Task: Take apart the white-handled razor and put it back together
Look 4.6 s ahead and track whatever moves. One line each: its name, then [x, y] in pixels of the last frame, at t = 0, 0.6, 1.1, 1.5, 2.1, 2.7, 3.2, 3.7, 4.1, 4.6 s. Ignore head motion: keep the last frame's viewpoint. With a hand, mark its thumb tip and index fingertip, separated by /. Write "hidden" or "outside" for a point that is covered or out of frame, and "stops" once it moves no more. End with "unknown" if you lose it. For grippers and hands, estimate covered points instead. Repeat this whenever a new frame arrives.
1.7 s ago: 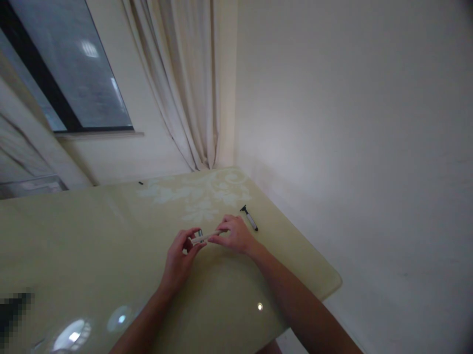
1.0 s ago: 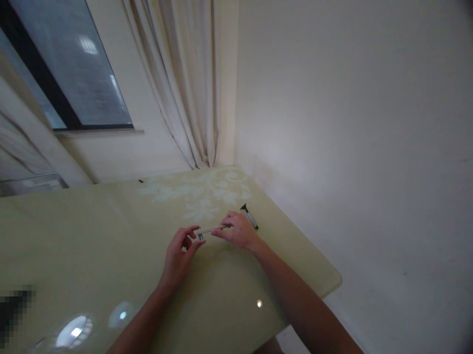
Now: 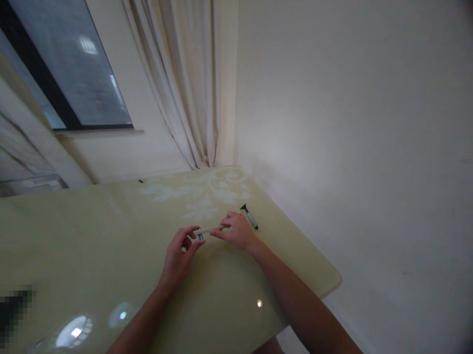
razor blade cartridge: [200, 236] [200, 233] [199, 233] [198, 232] [197, 232] [197, 232] [197, 232] [200, 235] [222, 236] [232, 217]
pale toothbrush with dark bristles: [211, 230] [211, 234] [212, 232] [210, 234] [215, 232] [216, 229] [215, 228] [233, 204] [250, 199] [257, 207]
left hand: [203, 238]/[198, 228] [202, 238]/[198, 228] [201, 238]/[197, 227] [201, 237]/[196, 227] [200, 237]/[196, 227] [200, 236]/[195, 226] [200, 237]/[195, 227] [203, 240]/[197, 230] [224, 238]/[219, 231] [236, 221]/[232, 215]
right hand: [211, 233]/[220, 230] [211, 235]/[220, 233] [211, 236]/[219, 233] [211, 237]/[219, 233] [213, 234]/[222, 231] [213, 233]/[220, 230] [213, 231]/[221, 230] [231, 205]/[234, 215] [249, 201]/[246, 207] [257, 209]/[255, 211]

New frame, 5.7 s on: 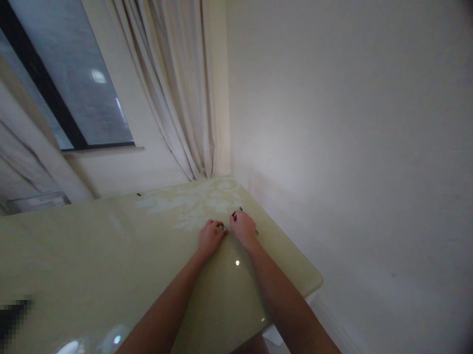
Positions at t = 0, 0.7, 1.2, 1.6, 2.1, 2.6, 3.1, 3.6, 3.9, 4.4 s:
white-and-black razor handle: [235, 218] [216, 229] [180, 240] [180, 241] [180, 241] [180, 241] [178, 240] [185, 233] [191, 228] [181, 242]
razor blade cartridge: [222, 228] [165, 243] [156, 246] [158, 244] [157, 244] [157, 247] [156, 245] [156, 245] [162, 245] [172, 243]
pale toothbrush with dark bristles: [245, 214] [245, 214] [245, 214] [243, 216] [197, 228] [198, 233] [194, 229] [195, 230] stops
left hand: [224, 231]/[223, 226] [168, 245]/[168, 241] [160, 247]/[162, 243] [161, 245]/[162, 241] [159, 246]/[159, 242] [161, 247]/[161, 245] [181, 249]/[175, 258] [186, 250]/[185, 257] [168, 242]/[174, 241] [172, 248]/[174, 236]
right hand: [232, 217]/[234, 220] [218, 228]/[216, 225] [182, 234]/[184, 231] [240, 216]/[242, 211] [205, 233]/[203, 228] [202, 238]/[199, 234] [194, 233]/[191, 231] [186, 228]/[183, 229] [189, 231]/[182, 232] [179, 242]/[182, 252]

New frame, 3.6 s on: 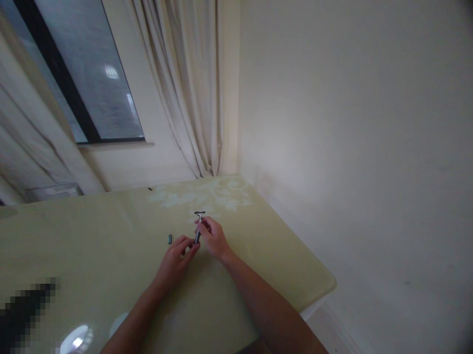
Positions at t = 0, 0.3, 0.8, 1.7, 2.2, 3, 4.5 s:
white-and-black razor handle: [198, 228] [204, 224] [195, 236] [196, 236] [218, 215] [237, 218] [202, 238]
razor blade cartridge: [170, 239] [175, 238] [184, 237] [182, 235] [201, 225] [166, 240] [194, 238]
left hand: [198, 245]/[196, 251] [181, 235]/[186, 235] [186, 242]/[186, 231] [185, 239]/[182, 228] [205, 230]/[201, 220] [178, 234]/[178, 234] [195, 241]/[194, 230]
right hand: [198, 223]/[196, 224] [202, 226]/[195, 227] [192, 236]/[195, 246] [191, 235]/[191, 247] [218, 209]/[209, 218] [241, 203]/[232, 210] [194, 235]/[193, 239]

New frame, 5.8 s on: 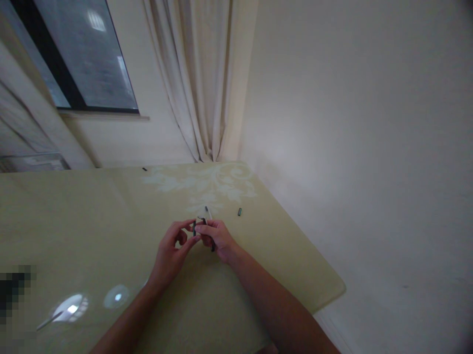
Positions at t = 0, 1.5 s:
left hand: [198, 234]/[194, 221] [189, 228]/[194, 219]
right hand: [196, 227]/[196, 231] [201, 230]/[199, 220]

